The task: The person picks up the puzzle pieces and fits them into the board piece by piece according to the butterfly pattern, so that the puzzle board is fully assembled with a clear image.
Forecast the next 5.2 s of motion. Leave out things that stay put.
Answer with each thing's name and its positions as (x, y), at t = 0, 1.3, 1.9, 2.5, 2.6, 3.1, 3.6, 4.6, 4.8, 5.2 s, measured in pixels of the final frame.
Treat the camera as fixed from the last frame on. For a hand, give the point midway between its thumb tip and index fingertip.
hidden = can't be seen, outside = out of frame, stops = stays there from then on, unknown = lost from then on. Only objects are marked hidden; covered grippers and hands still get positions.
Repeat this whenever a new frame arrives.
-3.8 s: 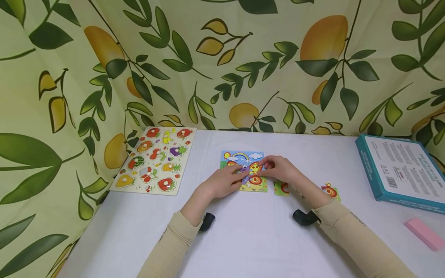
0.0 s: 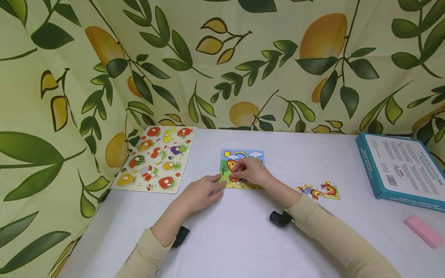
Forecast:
purple butterfly body puzzle piece: (310, 192) (310, 192) (310, 192) (310, 192) (308, 190) (297, 188) (248, 174) stops
right hand: (235, 176) (234, 176) (240, 177) (308, 187) (314, 191) (307, 186) (257, 174) (251, 173) (250, 168) (252, 172)

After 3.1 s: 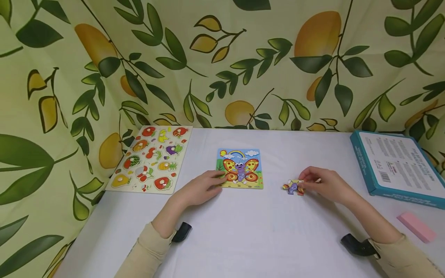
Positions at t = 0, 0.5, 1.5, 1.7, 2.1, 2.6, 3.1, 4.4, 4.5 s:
purple butterfly body puzzle piece: (293, 187) (244, 173) (239, 172) (241, 170) (242, 173) (240, 173) stops
right hand: (303, 184) (253, 173) (247, 172) (246, 167) (248, 171) (247, 173) (247, 178) stops

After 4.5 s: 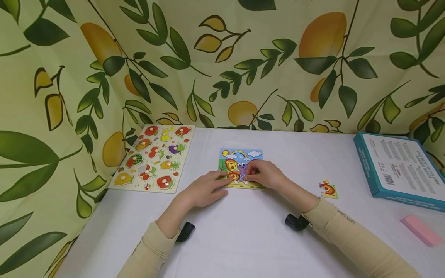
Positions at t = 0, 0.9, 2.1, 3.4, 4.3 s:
orange wing corner puzzle piece: (329, 190) (329, 190) (277, 171) (255, 178) (255, 180)
left hand: (232, 187) (245, 186) (245, 187) (246, 190) (247, 190)
right hand: (248, 179) (254, 175) (280, 171) (258, 174) (258, 170)

